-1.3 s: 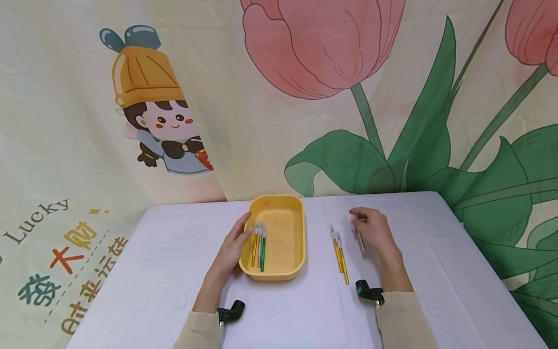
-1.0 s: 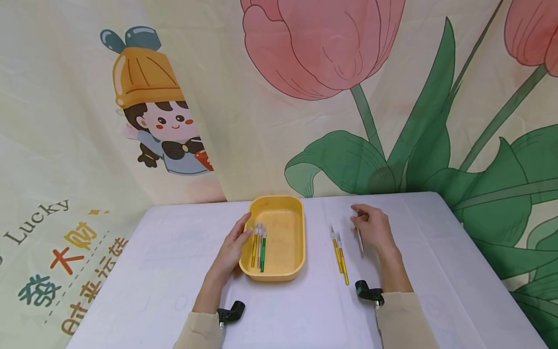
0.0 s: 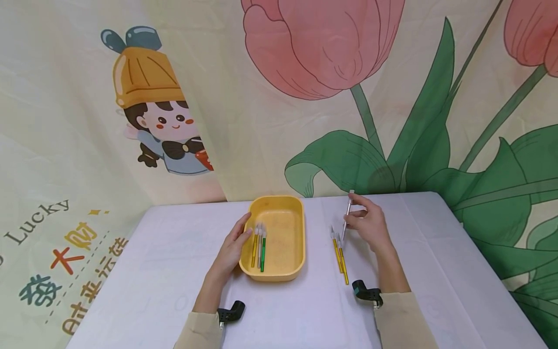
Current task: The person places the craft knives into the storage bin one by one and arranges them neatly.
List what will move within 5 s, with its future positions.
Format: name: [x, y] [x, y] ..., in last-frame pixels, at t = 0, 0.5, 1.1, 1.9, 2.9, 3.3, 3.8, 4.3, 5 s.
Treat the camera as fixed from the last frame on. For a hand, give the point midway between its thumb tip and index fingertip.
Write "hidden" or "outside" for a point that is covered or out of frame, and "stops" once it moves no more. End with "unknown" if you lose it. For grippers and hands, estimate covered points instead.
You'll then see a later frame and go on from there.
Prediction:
silver craft knife: [347, 215] [340, 213] [332, 219] [321, 221] [299, 231] [292, 234] [285, 240] [279, 246] [270, 251]
right hand: [330, 205] [324, 202] [315, 200] [305, 203] [283, 216] [277, 220] [269, 224] [261, 229] [252, 233]

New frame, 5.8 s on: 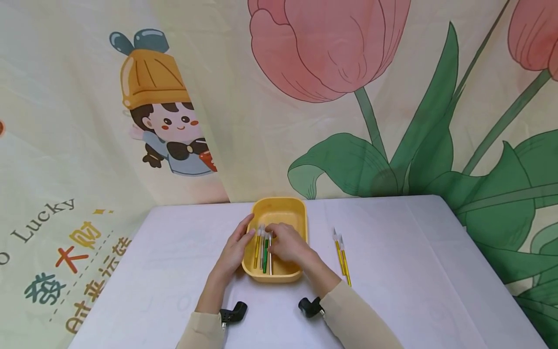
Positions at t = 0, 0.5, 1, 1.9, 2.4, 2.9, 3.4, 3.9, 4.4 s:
right hand: [253, 238] [254, 239] [253, 237] [252, 237] [251, 227] [257, 223] [270, 219] [279, 217] [290, 214]

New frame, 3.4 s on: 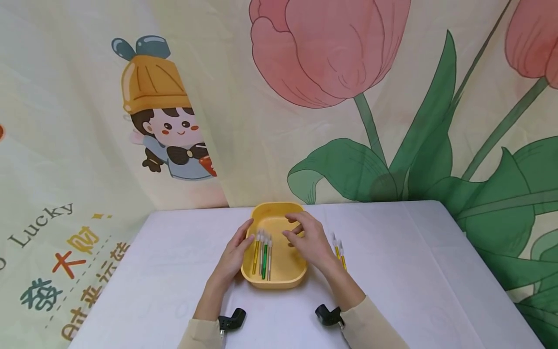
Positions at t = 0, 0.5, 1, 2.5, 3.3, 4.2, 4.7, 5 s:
right hand: [269, 224] [279, 222] [290, 219] [313, 223] [324, 237] [327, 245] stops

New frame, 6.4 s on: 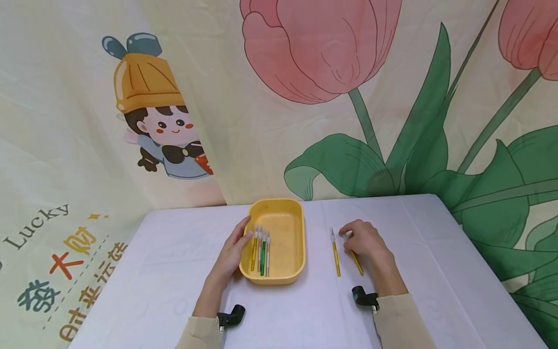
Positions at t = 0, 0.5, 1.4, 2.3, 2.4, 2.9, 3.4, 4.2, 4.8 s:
gold craft knife: [353, 254] [355, 254] [349, 240] [338, 233] [335, 231] [326, 226] [321, 224] [311, 224] [302, 225]
right hand: [327, 239] [329, 239] [328, 226] [318, 219] [316, 219] [306, 217] [302, 218] [293, 221] [284, 222]

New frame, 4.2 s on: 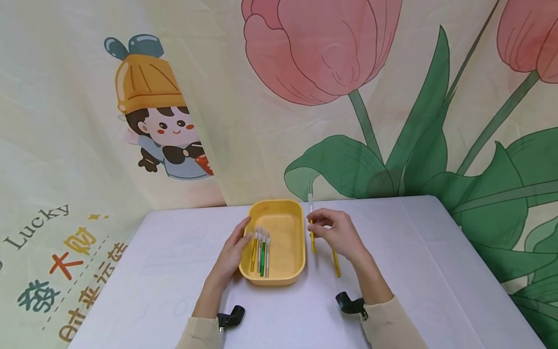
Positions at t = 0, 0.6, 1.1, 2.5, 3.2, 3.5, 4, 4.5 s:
gold craft knife: [311, 225] [302, 225] [298, 228] [276, 244] [274, 248] [274, 249] [271, 253] [270, 254]
right hand: [293, 222] [284, 223] [278, 225] [258, 237] [255, 241] [254, 241] [252, 243] [251, 245]

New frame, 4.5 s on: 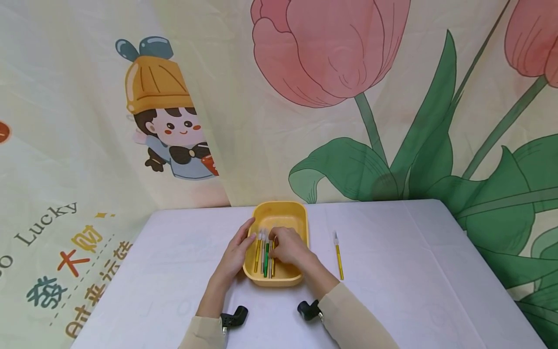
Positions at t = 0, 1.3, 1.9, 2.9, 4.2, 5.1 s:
right hand: [255, 246] [256, 246] [256, 246] [264, 232] [287, 218] [297, 218]

